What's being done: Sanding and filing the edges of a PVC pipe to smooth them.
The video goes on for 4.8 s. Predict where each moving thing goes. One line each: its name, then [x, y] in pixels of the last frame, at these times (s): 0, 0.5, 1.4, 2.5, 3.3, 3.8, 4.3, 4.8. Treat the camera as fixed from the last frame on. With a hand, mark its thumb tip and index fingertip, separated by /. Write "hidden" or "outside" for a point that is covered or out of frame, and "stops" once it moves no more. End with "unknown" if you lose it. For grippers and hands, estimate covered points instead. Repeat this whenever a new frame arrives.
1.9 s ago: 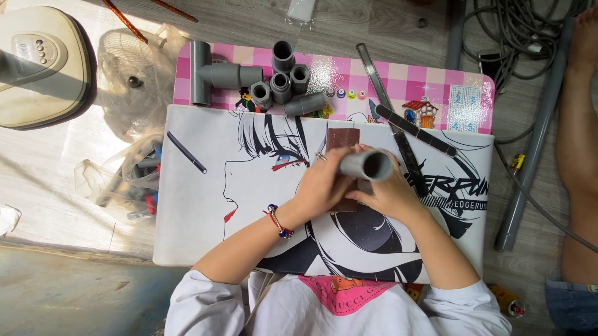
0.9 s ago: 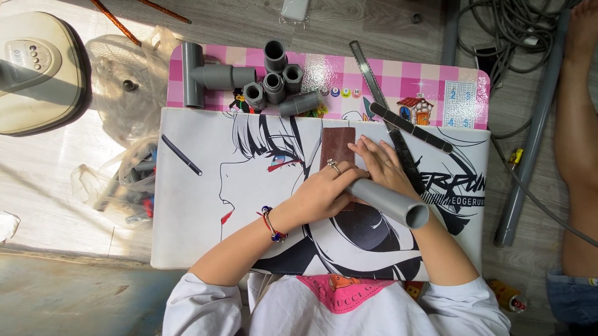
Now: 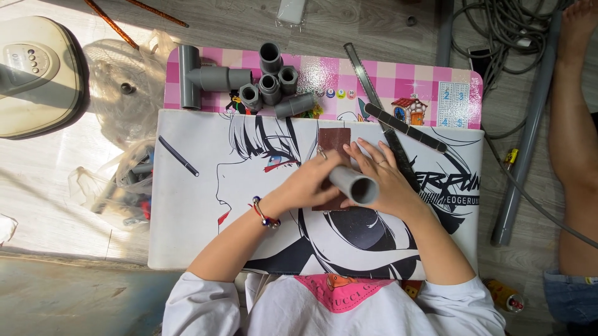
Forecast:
short gray PVC pipe: [349, 181] [345, 193] [351, 223] [347, 216] [348, 196] [348, 199] [343, 209] [344, 175]
left hand: [337, 192]/[348, 171] [333, 190]/[347, 176] [329, 207]/[354, 200] [332, 204]/[352, 199] [333, 192]/[351, 182] [330, 188]/[349, 180] [330, 203]/[347, 197] [332, 182]/[347, 170]

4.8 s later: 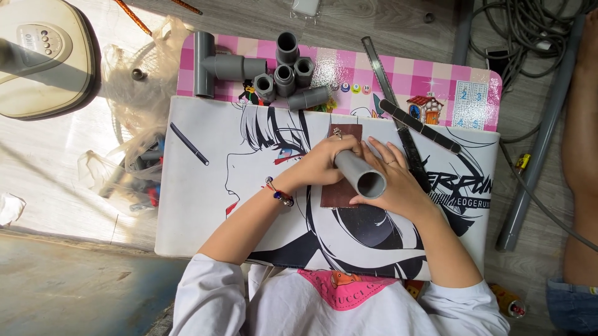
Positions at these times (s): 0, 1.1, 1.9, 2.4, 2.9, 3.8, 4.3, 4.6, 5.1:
short gray PVC pipe: [356, 171] [355, 179] [353, 186] [351, 218] [349, 169] [355, 204] [359, 208] [362, 215] [364, 227]
left hand: [343, 177]/[359, 166] [346, 178]/[359, 169] [342, 181]/[355, 172] [338, 199]/[358, 198] [334, 173]/[351, 164] [338, 194]/[358, 191] [337, 193]/[361, 189] [339, 195]/[362, 188] [339, 204]/[368, 199]
right hand: [356, 199]/[361, 143] [360, 189]/[359, 143] [360, 193]/[357, 144] [360, 196]/[360, 141] [354, 198]/[359, 141] [360, 194]/[357, 144] [368, 197]/[358, 142] [363, 188]/[357, 141] [363, 195]/[357, 143]

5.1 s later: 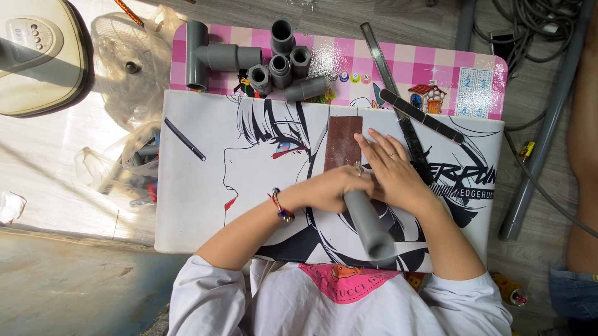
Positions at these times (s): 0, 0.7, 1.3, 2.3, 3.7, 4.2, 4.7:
short gray PVC pipe: [366, 221] [364, 176] [365, 200] [360, 182] [363, 200] [361, 220] [356, 197]
left hand: [340, 198]/[370, 193] [343, 177]/[361, 168] [341, 186]/[366, 181] [352, 181]/[361, 171] [360, 189]/[361, 182] [358, 207]/[364, 198] [353, 189]/[360, 182]

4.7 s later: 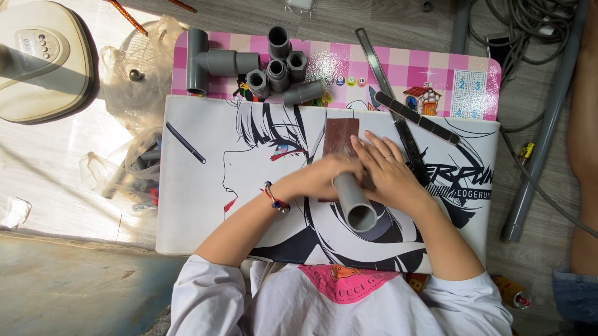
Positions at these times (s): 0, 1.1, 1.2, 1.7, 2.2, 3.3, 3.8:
short gray PVC pipe: [352, 199] [357, 216] [354, 200] [351, 185] [351, 182] [346, 174] [343, 202]
left hand: [350, 191]/[356, 183] [355, 209]/[358, 200] [356, 196]/[357, 188] [354, 182]/[354, 170] [351, 180]/[352, 170] [348, 180]/[352, 168] [338, 203]/[348, 193]

